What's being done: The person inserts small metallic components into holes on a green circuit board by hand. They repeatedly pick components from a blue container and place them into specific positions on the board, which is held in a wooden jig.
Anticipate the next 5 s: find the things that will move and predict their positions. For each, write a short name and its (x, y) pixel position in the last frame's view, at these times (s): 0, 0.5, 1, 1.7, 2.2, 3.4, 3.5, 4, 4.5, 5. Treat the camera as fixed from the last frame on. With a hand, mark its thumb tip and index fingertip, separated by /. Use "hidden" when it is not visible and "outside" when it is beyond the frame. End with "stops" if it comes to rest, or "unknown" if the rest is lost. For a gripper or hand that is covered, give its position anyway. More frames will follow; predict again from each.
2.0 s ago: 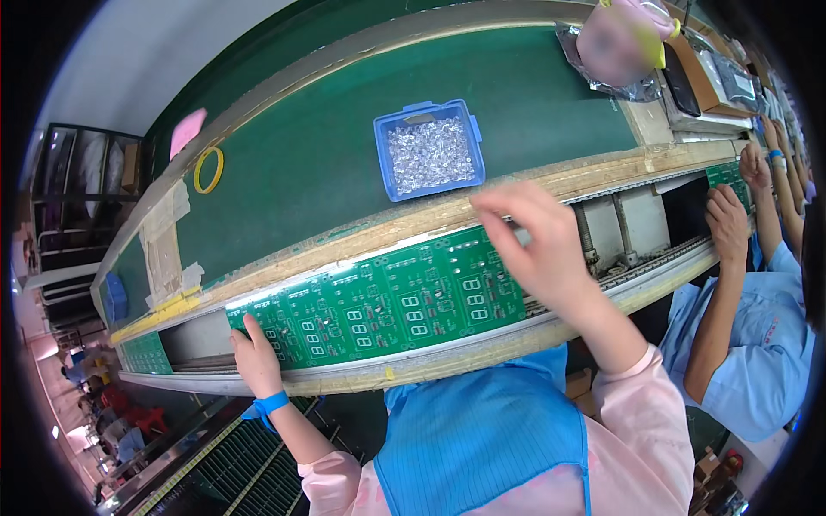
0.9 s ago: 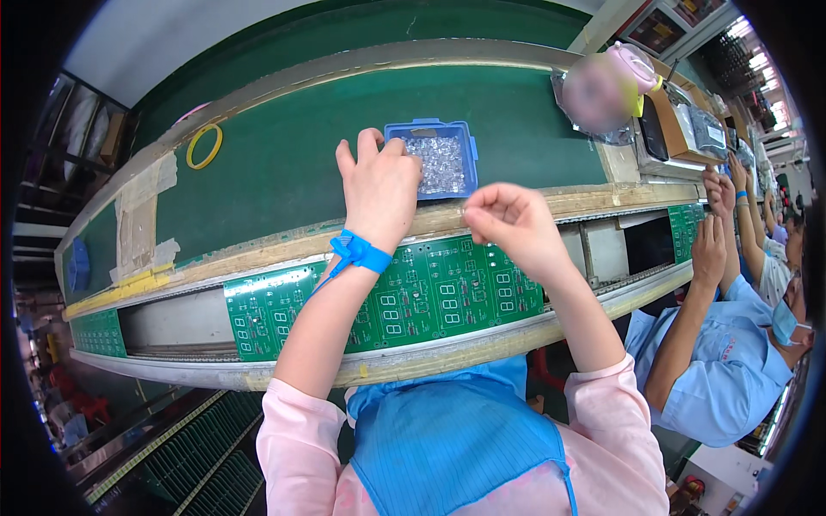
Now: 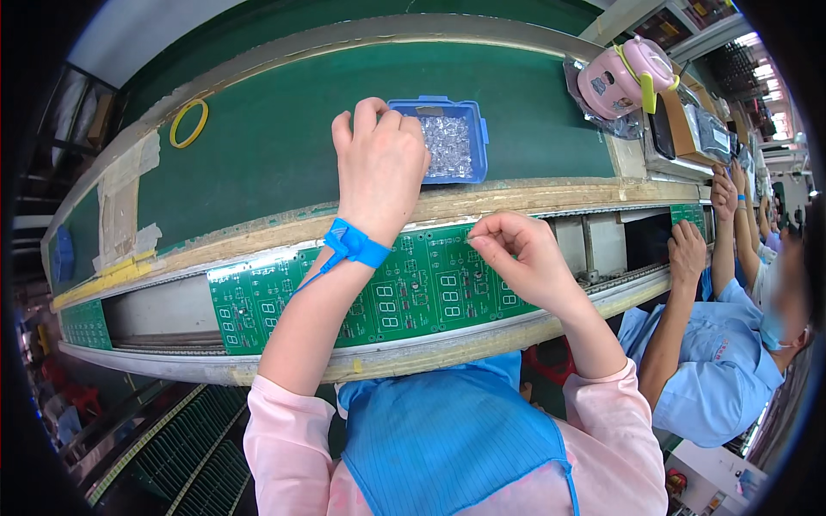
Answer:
small clear LED: hidden hidden (420, 211) (418, 242) (427, 245) hidden hidden hidden hidden hidden
small clear LED: hidden hidden hidden hidden (467, 253) (473, 273) (475, 270) (484, 271) (486, 270) (468, 257)
left hand: (410, 141)/(405, 138) (414, 143)/(417, 138) (410, 216)/(412, 206) (407, 252)/(413, 240) (416, 251)/(424, 241) (429, 248)/(432, 243) (431, 249)/(435, 244) (430, 246)/(433, 239) (426, 261)/(437, 243) (427, 254)/(437, 240)
right hand: (475, 241)/(474, 242) (472, 240)/(470, 232) (473, 240)/(470, 234) (467, 247)/(468, 238) (482, 259)/(475, 247) (486, 273)/(477, 258) (486, 269)/(478, 255) (493, 261)/(488, 256) (490, 271)/(484, 260) (480, 263)/(478, 253)

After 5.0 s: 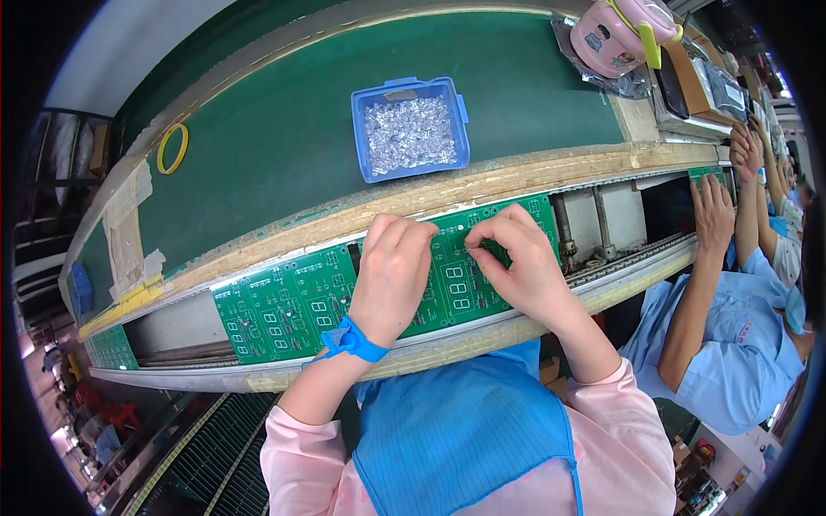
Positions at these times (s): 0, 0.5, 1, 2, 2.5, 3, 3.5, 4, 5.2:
left hand: (422, 246)/(431, 231) (424, 241)/(428, 224) (425, 240)/(427, 222) (422, 240)/(422, 220) (422, 240)/(422, 220) (420, 242)/(421, 221) (409, 241)/(405, 221) (408, 238)/(408, 219) (391, 142)/(385, 137)
right hand: (480, 251)/(475, 242) (481, 250)/(482, 239) (479, 248)/(485, 237) (478, 249)/(483, 243) (480, 249)/(481, 244) (480, 256)/(471, 230) (442, 337)/(437, 322) (435, 338)/(434, 326) (424, 131)/(423, 129)

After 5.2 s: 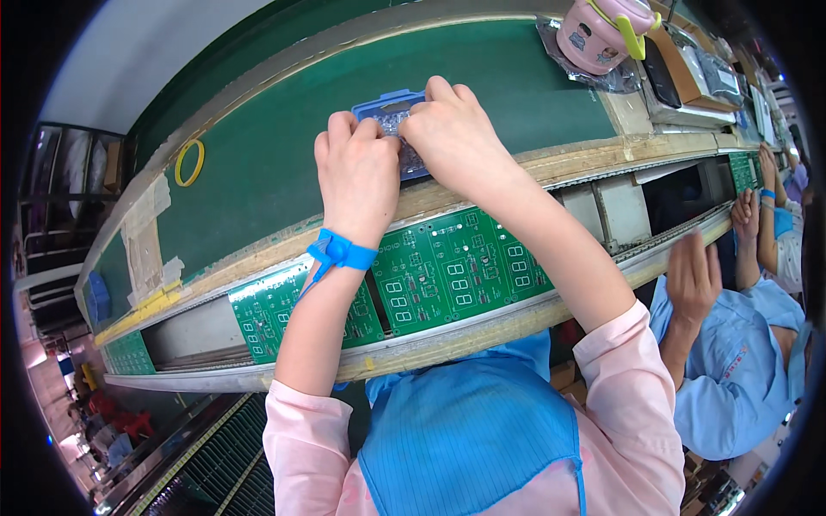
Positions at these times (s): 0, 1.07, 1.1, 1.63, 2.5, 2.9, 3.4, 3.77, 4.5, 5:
green circuit board panel: (462, 264) (588, 228) (592, 230) (694, 186) stops
green circuit board panel: (292, 308) (292, 308) (292, 308) (390, 284) (410, 281) stops
small clear LED: hidden hidden hidden (411, 129) (468, 225) (467, 225) (464, 225) stops
small clear LED: hidden hidden hidden hidden hidden (423, 154) (428, 232) (424, 235) (420, 232) (427, 233)
left hand: (392, 151)/(387, 147) (531, 309)/(509, 246) (510, 306)/(477, 245) (466, 305)/(427, 268) (417, 137)/(414, 134) (422, 160)/(417, 155) (424, 239)/(426, 227) (416, 244)/(420, 232) (413, 239)/(418, 228) (420, 242)/(418, 223)
right hand: (422, 140)/(421, 138) (419, 129)/(416, 123) (419, 129)/(416, 123) (423, 131)/(423, 126) (477, 228)/(470, 220) (478, 229)/(474, 215) (477, 228)/(475, 210) (477, 227)/(474, 210) (464, 177)/(462, 169) (418, 157)/(417, 151)

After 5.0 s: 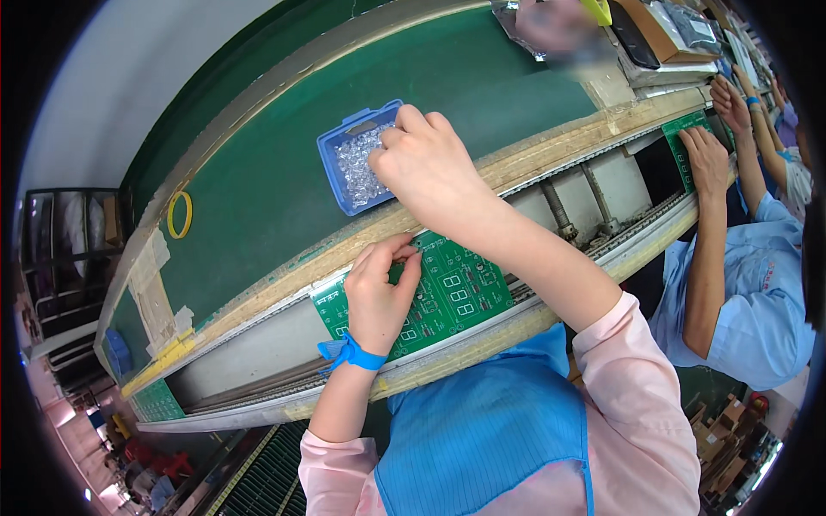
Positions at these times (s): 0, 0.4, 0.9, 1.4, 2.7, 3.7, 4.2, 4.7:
small clear LED: hidden (385, 175) (427, 194) (415, 209) (422, 204) (466, 274) (465, 290) (465, 282)
small clear LED: hidden hidden hidden hidden hidden hidden (382, 177) (397, 256)
left hand: (413, 257)/(407, 239) (410, 259)/(406, 246) (411, 259)/(407, 249) (399, 255)/(395, 242) (413, 258)/(412, 246) (379, 162)/(378, 151) (373, 193)/(376, 174) (387, 261)/(389, 252)
right hand: (394, 173)/(393, 167) (405, 184)/(397, 173) (436, 202)/(433, 192) (423, 216)/(422, 207) (426, 203)/(426, 196) (476, 267)/(461, 257) (479, 295)/(469, 280) (475, 277)/(470, 259)

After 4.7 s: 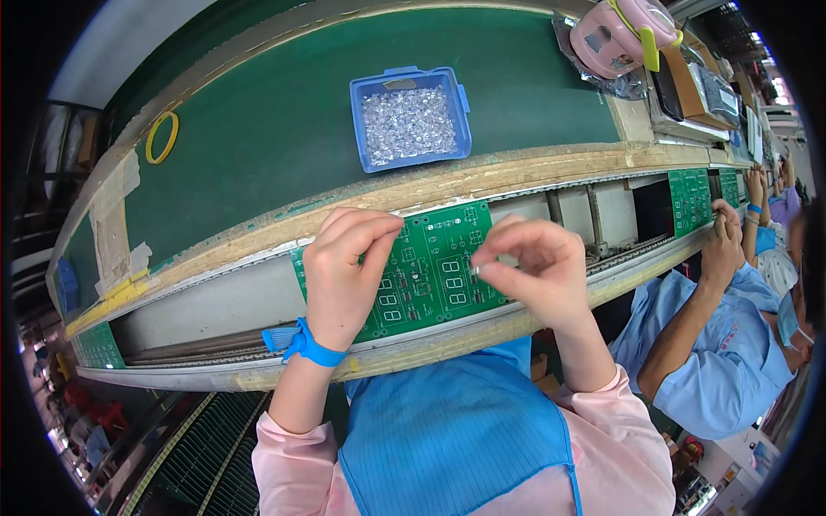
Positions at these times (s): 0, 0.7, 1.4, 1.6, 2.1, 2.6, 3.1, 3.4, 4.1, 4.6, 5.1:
small clear LED: (475, 270) (462, 241) (461, 241) (461, 244) (461, 244) hidden hidden hidden hidden hidden hidden
small clear LED: (401, 228) (417, 247) (416, 250) (416, 252) (419, 244) (421, 241) (419, 243) (417, 244) (412, 248) (415, 247) (428, 244)
left hand: (389, 232)/(395, 222) (407, 252)/(407, 243) (405, 259)/(407, 244) (407, 257)/(407, 245) (408, 249)/(411, 242) (408, 245)/(407, 236) (407, 246)/(405, 241) (404, 247)/(402, 244) (393, 251)/(393, 250) (394, 250)/(395, 248) (409, 249)/(411, 242)
right hand: (484, 267)/(484, 247) (475, 244)/(476, 234) (471, 242)/(474, 227) (458, 183)/(465, 174) (417, 147)/(419, 146) (399, 137)/(393, 128) (436, 155)/(439, 143) (439, 155)/(443, 148) (446, 156)/(443, 152) (442, 152)/(442, 149) (444, 151)/(443, 145)

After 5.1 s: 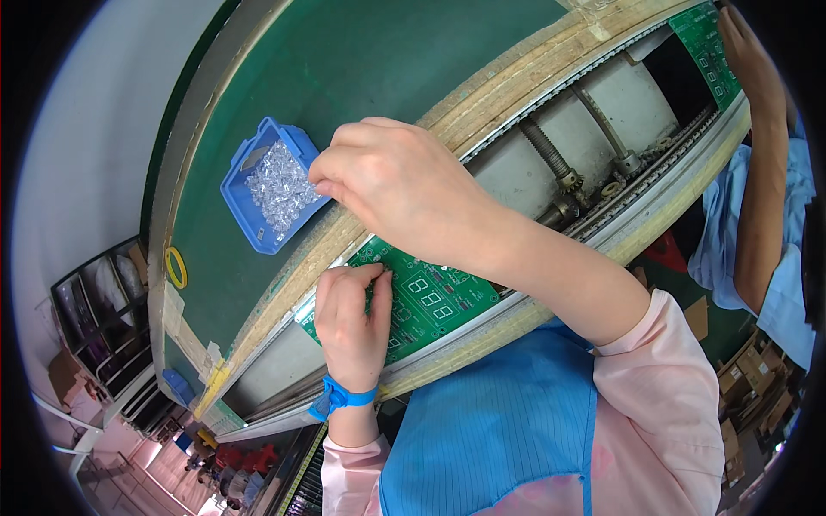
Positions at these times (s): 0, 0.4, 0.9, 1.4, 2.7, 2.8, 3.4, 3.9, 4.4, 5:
small clear LED: (314, 187) (321, 181) (349, 267) (359, 353) (390, 226) (389, 225) (392, 228) hidden hidden hidden
small clear LED: hidden hidden hidden hidden (351, 246) (351, 246) (354, 249) (349, 257) (363, 258) (371, 244)
left hand: (382, 276)/(374, 273) (374, 280)/(358, 274) (300, 180)/(291, 171) (301, 176)/(294, 173) (349, 259)/(337, 250) (350, 259)/(338, 251) (355, 260)/(341, 254) (354, 262)/(335, 257) (362, 263)/(349, 258) (368, 248)/(362, 245)
right hand: (331, 188)/(330, 180) (330, 177)/(323, 171) (347, 263)/(329, 257) (374, 351)/(345, 340) (425, 228)/(388, 226) (423, 228)/(386, 225) (423, 232)/(389, 227) (418, 240)/(390, 231) (309, 176)/(310, 163) (300, 178)/(298, 172)

